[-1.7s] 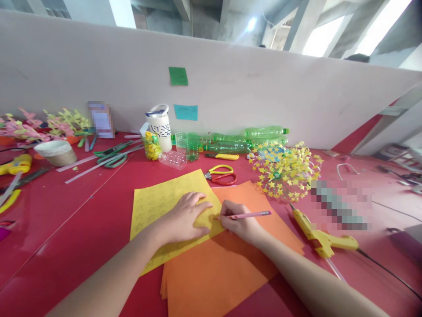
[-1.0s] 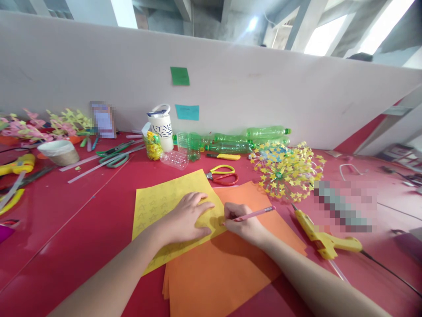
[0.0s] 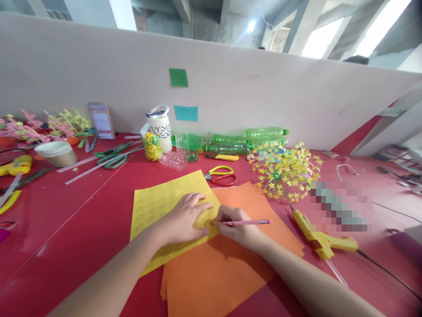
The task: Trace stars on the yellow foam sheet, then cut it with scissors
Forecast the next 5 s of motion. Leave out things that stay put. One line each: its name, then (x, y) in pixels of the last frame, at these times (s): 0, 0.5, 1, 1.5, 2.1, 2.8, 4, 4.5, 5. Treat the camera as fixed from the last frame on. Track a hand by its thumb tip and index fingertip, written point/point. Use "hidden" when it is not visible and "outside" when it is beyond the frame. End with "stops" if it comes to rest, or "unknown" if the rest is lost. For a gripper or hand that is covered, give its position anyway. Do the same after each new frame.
yellow foam sheet: (174, 218) (174, 218) (174, 218) (174, 218) (174, 218) (200, 221) (196, 224) (217, 247) (231, 253)
pink pencil: (241, 223) (245, 221) (245, 224) (245, 226) (249, 215) (222, 193) (219, 159) stops
stack of orange foam sheets: (225, 257) (225, 257) (225, 257) (225, 257) (225, 257) (225, 257) (225, 257) (225, 257) (176, 262)
left hand: (209, 231)/(215, 208) (209, 231)/(215, 208) (210, 232)/(215, 207) (209, 231)/(215, 208) (209, 230)/(214, 208) (204, 220)/(213, 203) (177, 199)/(175, 182) (170, 198)/(170, 196) (191, 209)/(188, 197)
right hand: (220, 225)/(222, 226) (226, 222)/(228, 222) (225, 226)/(228, 226) (226, 232)/(226, 231) (224, 215)/(226, 217) (237, 198)/(233, 198) (230, 227)/(239, 218) (258, 224)/(255, 222) (263, 223)/(263, 219)

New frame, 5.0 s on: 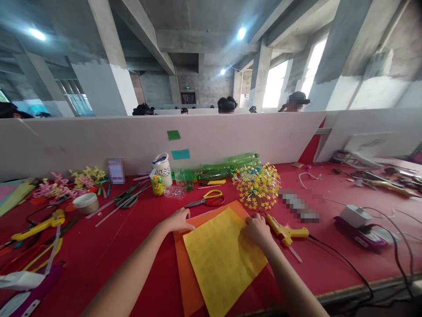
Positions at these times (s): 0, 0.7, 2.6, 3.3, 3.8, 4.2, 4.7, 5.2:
yellow foam sheet: (224, 254) (222, 253) (215, 234) (213, 230) (203, 226) (192, 219) (182, 213) (201, 226)
stack of orange foam sheets: (187, 264) (184, 261) (133, 251) (129, 246) (125, 241) stops
red and yellow handled scissors: (204, 201) (204, 201) (204, 201) (204, 201) (210, 195) (213, 192) (222, 193) (233, 194)
left hand: (193, 228)/(190, 219) (201, 227)/(206, 222) (125, 235)/(123, 230) unknown
right hand: (246, 229)/(247, 227) (244, 228)/(246, 228) (243, 213)/(242, 211) (240, 216)/(238, 214) (231, 211)/(229, 211) (214, 200)/(210, 200) (217, 206)/(217, 206) (228, 204)/(234, 203)

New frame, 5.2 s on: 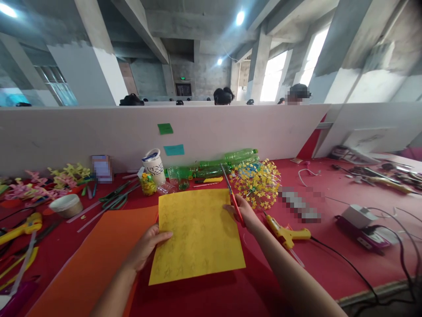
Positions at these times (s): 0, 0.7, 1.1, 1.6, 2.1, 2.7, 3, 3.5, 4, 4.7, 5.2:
yellow foam sheet: (196, 232) (200, 207) (200, 211) (196, 213) (176, 191) (200, 203) (194, 197) (173, 172) (180, 178) (181, 180) (185, 184)
red and yellow handled scissors: (232, 195) (249, 197) (251, 197) (248, 199) (238, 201) (242, 191) (237, 190) (221, 226) (218, 228) stops
left hand: (174, 233)/(176, 227) (193, 235)/(200, 234) (191, 226)/(191, 230) (187, 223)/(188, 221) (178, 210)/(178, 211) (168, 214)/(176, 211) (178, 211)/(179, 205) (164, 192)/(162, 188) (173, 197)/(172, 194) (174, 201)/(172, 198) (178, 205)/(178, 200)
right hand: (226, 206)/(232, 204) (234, 202)/(239, 203) (236, 203)/(244, 206) (234, 206)/(243, 208) (228, 206)/(231, 213) (232, 204)/(232, 195) (231, 199)/(237, 200) (218, 233)/(229, 241) (216, 230)/(221, 244) stops

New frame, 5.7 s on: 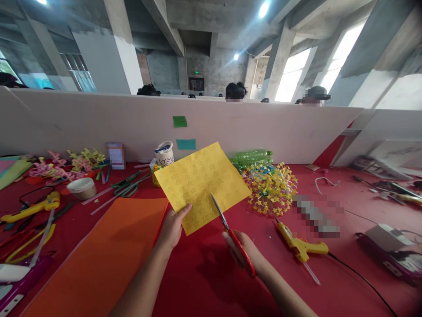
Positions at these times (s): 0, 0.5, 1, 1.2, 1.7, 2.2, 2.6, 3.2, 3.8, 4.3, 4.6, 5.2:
yellow foam sheet: (201, 185) (201, 186) (206, 190) (206, 190) (209, 194) (213, 197) (216, 199) (206, 201) (196, 215) (200, 227) (202, 219) (205, 208)
red and yellow handled scissors: (229, 230) (229, 229) (230, 229) (230, 229) (231, 228) (231, 226) (231, 222) (228, 227) (228, 224) (227, 217) (224, 223) (223, 223)
left hand: (191, 204)/(193, 198) (193, 205)/(194, 199) (195, 207)/(196, 199) (196, 208)/(197, 201) (198, 210)/(200, 203) (200, 212)/(202, 204) (203, 214)/(205, 206) (190, 209)/(192, 203) (182, 207)/(181, 203) (185, 211)/(182, 210) (185, 207)/(186, 207) (182, 204)/(181, 204)
right hand: (224, 233)/(230, 249) (224, 234)/(231, 248) (225, 233)/(233, 246) (226, 232)/(232, 246) (226, 230)/(232, 245) (227, 228)/(231, 243) (226, 224)/(230, 239) (223, 230)/(231, 244) (225, 226)/(233, 241) (222, 219)/(228, 232) (222, 226)/(228, 241) (221, 225)/(227, 246)

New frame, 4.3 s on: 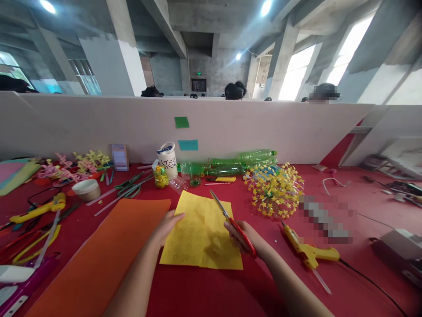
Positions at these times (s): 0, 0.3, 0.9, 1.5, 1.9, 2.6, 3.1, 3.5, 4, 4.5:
yellow foam sheet: (203, 230) (204, 222) (208, 210) (211, 209) (215, 213) (215, 209) (215, 215) (213, 217) (213, 221) (213, 222)
left hand: (187, 213)/(184, 212) (188, 209)/(188, 209) (184, 206)/(183, 206) (188, 206)/(187, 205) (192, 208)/(194, 206) (194, 210)/(196, 209) (196, 212)/(196, 212) (194, 209)/(194, 208) (195, 211)/(195, 210) (193, 212)/(193, 211)
right hand: (225, 222)/(232, 235) (225, 229)/(231, 245) (224, 229)/(230, 250) (224, 227)/(229, 245) (224, 225)/(233, 244) (224, 224)/(230, 241) (224, 223)/(230, 240) (224, 224)/(231, 240) (225, 224)/(233, 239) (221, 216)/(227, 237)

